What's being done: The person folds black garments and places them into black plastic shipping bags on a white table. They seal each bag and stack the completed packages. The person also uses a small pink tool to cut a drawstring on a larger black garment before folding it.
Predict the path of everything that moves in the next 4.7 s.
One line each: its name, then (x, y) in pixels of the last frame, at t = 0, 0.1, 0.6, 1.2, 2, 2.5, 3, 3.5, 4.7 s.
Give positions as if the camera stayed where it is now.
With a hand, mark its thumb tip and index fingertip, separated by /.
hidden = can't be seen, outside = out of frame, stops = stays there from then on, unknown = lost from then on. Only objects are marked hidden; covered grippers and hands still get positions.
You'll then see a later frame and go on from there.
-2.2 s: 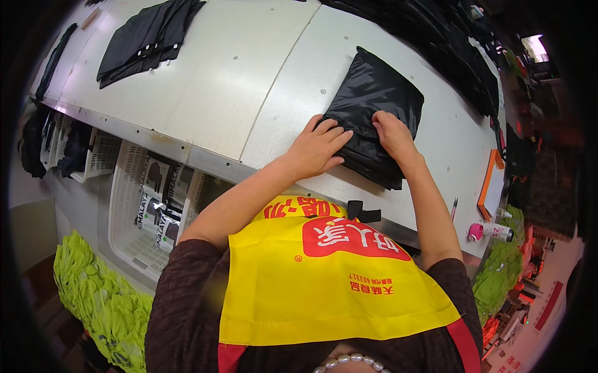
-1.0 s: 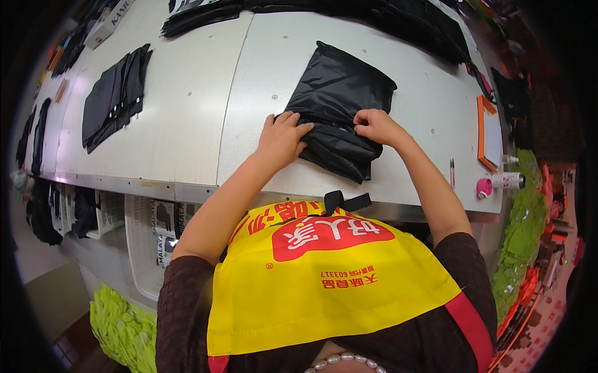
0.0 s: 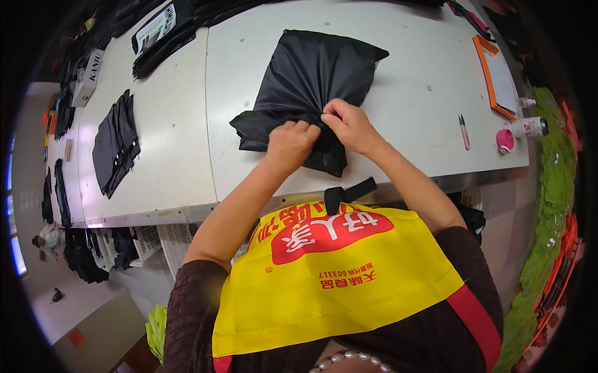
black zip bag with HIMALAYA printed front: (318, 76) (318, 75) (323, 80) (321, 71) (320, 61) (293, 69) (288, 77) stops
folded black garment: (285, 142) (281, 142) (296, 135) (292, 107) (292, 91) (278, 115) (262, 124) (271, 120) (282, 121)
left hand: (312, 137)/(311, 137) (312, 138)/(309, 138) (302, 141)/(304, 125) (301, 132)/(310, 139) (314, 119)/(313, 123) (311, 137)/(311, 156) (306, 141)/(309, 150) (296, 140)/(293, 145) (270, 142)/(266, 140)
right hand: (326, 117)/(330, 117) (323, 125)/(328, 124) (337, 132)/(334, 119) (331, 135)/(315, 120) (328, 112)/(317, 95) (313, 118)/(302, 103) (285, 131)/(257, 110) (292, 113)/(267, 106) (300, 115)/(269, 101)

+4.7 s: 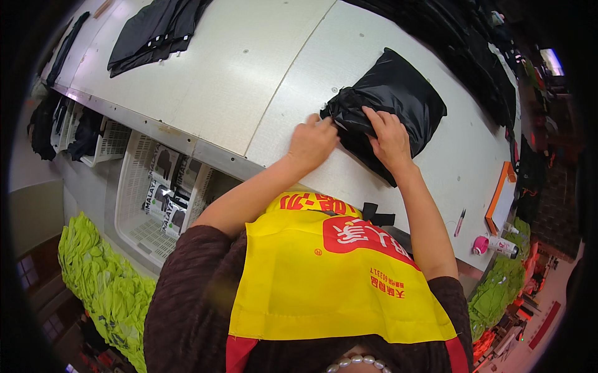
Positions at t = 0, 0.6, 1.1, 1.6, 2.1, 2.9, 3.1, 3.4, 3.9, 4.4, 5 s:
black zip bag with HIMALAYA printed front: (397, 101) (395, 96) (399, 99) (400, 96) (412, 120) (414, 146) (398, 149) (378, 144) (234, 79) (264, 98) (493, 132)
folded black garment: (360, 129) (360, 123) (384, 141) (394, 132) (460, 143) (474, 162) (490, 152) (488, 158) (398, 140) (412, 146) (462, 173)
left hand: (335, 137)/(333, 133) (328, 125)/(329, 119) (349, 150)/(352, 146) (358, 126)/(357, 121) (412, 146)/(409, 133) (336, 74)/(333, 67) (321, 72)/(339, 74) (282, 57)/(294, 61) (163, 49)/(168, 58) (200, 97)/(197, 93) (407, 197)/(424, 199)
right hand: (374, 136)/(367, 107) (378, 137)/(373, 106) (414, 156)/(406, 131) (420, 145)/(418, 120) (462, 169)/(470, 136) (452, 192)/(473, 159) (462, 185)/(475, 158) (470, 176)/(466, 159) (465, 177)/(463, 164) (460, 178)/(464, 176) (469, 164)/(462, 139)

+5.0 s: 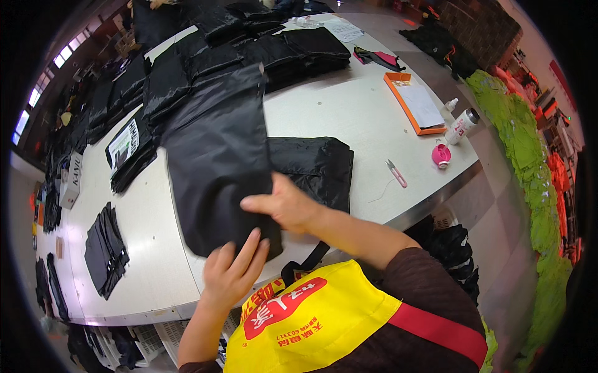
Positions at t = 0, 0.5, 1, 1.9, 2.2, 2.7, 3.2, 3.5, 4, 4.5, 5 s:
black zip bag with HIMALAYA printed front: (221, 163) (393, 94) (404, 104) (402, 97) stops
folded black garment: (306, 177) (306, 177) (306, 177) (273, 191) (281, 186) (273, 187) (252, 200) (230, 199) (251, 220) (246, 220) (247, 215)
black zip bag with HIMALAYA printed front: (103, 250) (103, 250) (103, 250) (99, 259) (101, 257) (126, 256) (177, 235) stops
left hand: (253, 257)/(262, 247) (248, 257)/(247, 233) (244, 267)/(240, 249) (121, 267)/(115, 267) (117, 259)/(113, 256) (142, 253)/(139, 249) (220, 266)/(218, 245) (233, 251)/(226, 237) (257, 260)/(261, 236) (287, 263)/(296, 235) (263, 246)/(273, 233)
right hand: (242, 199)/(235, 183) (415, 90)/(413, 86) (398, 141)/(397, 118) (354, 174)/(350, 175) (361, 176)/(359, 180) (360, 178)/(350, 181) (332, 192)/(323, 185) (316, 177)/(318, 141) (325, 221)/(312, 220) (295, 189)/(299, 156) (284, 186)/(305, 164)

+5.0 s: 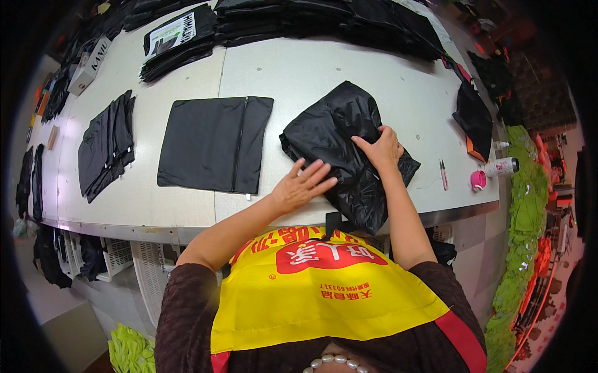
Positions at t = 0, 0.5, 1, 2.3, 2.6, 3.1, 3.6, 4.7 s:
folded black garment: (346, 151) (348, 153) (349, 157) (318, 185) (337, 176) (338, 190) (351, 196) (326, 152)
black zip bag with HIMALAYA printed front: (215, 145) (215, 145) (215, 145) (261, 112) (281, 93) (300, 101) (325, 94) (328, 103)
left hand: (312, 188)/(335, 179) (327, 175)/(342, 165) (344, 179)/(339, 172) (259, 163)/(257, 160) (274, 156)/(275, 150) (303, 171)/(308, 165) (299, 180)/(283, 151) (300, 167)/(303, 165)
right hand: (355, 138)/(381, 128) (361, 147)/(365, 132) (344, 191)/(353, 145) (326, 197)/(328, 166) (326, 173)/(337, 149) (327, 171)/(334, 153) (346, 154)/(337, 138) (317, 177)/(331, 128)

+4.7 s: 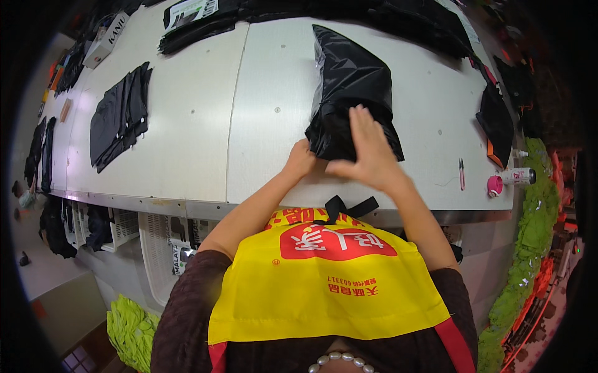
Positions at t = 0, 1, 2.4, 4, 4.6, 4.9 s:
folded black garment: (348, 135) (324, 105) (312, 115) (307, 93) (310, 103) (313, 108)
black zip bag with HIMALAYA printed front: (353, 86) (330, 68) (309, 66) (299, 43) (297, 44) (292, 44)
left hand: (319, 148)/(322, 147) (315, 124)/(317, 117) (304, 131)/(297, 106) (296, 78)/(301, 58) (310, 61)/(312, 55) (318, 62)/(318, 58)
right hand: (336, 159)/(355, 110) (324, 118)/(314, 91) (308, 128)/(306, 122) (313, 85)/(312, 79) (306, 77)/(309, 81) (298, 80)/(297, 76)

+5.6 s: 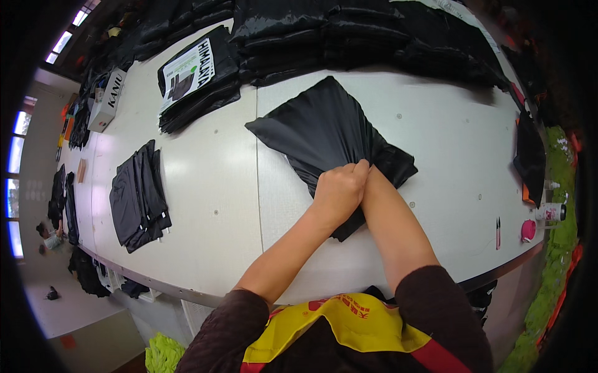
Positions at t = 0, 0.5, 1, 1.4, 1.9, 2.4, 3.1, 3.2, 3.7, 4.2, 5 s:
folded black garment: (364, 196) (361, 193) (350, 201) (354, 246) (341, 243) (327, 230) (338, 224) (339, 226) (322, 226) (330, 219) (363, 216)
black zip bag with HIMALAYA printed front: (320, 132) (306, 132) (297, 140) (340, 175) (349, 177) (345, 177) (347, 176) (346, 177) (352, 169) (358, 168) (362, 156)
left hand: (364, 170)/(363, 165) (355, 159)/(351, 155) (323, 196)/(321, 175) (311, 234)/(302, 196) (307, 210)/(310, 182) (323, 229)/(326, 224) (333, 245)/(334, 250) (330, 243)/(326, 243) (316, 228)/(316, 222) (323, 220)/(318, 211) (336, 222)/(337, 222)
right hand: (320, 137)/(319, 130) (313, 151)/(311, 142) (299, 145)/(300, 134) (321, 185)/(322, 171) (346, 255)/(330, 230) (331, 238)/(346, 227) (342, 218)/(324, 190) (341, 220)/(324, 190) (322, 228)/(309, 205) (331, 210)/(313, 197) (359, 204)/(334, 189)

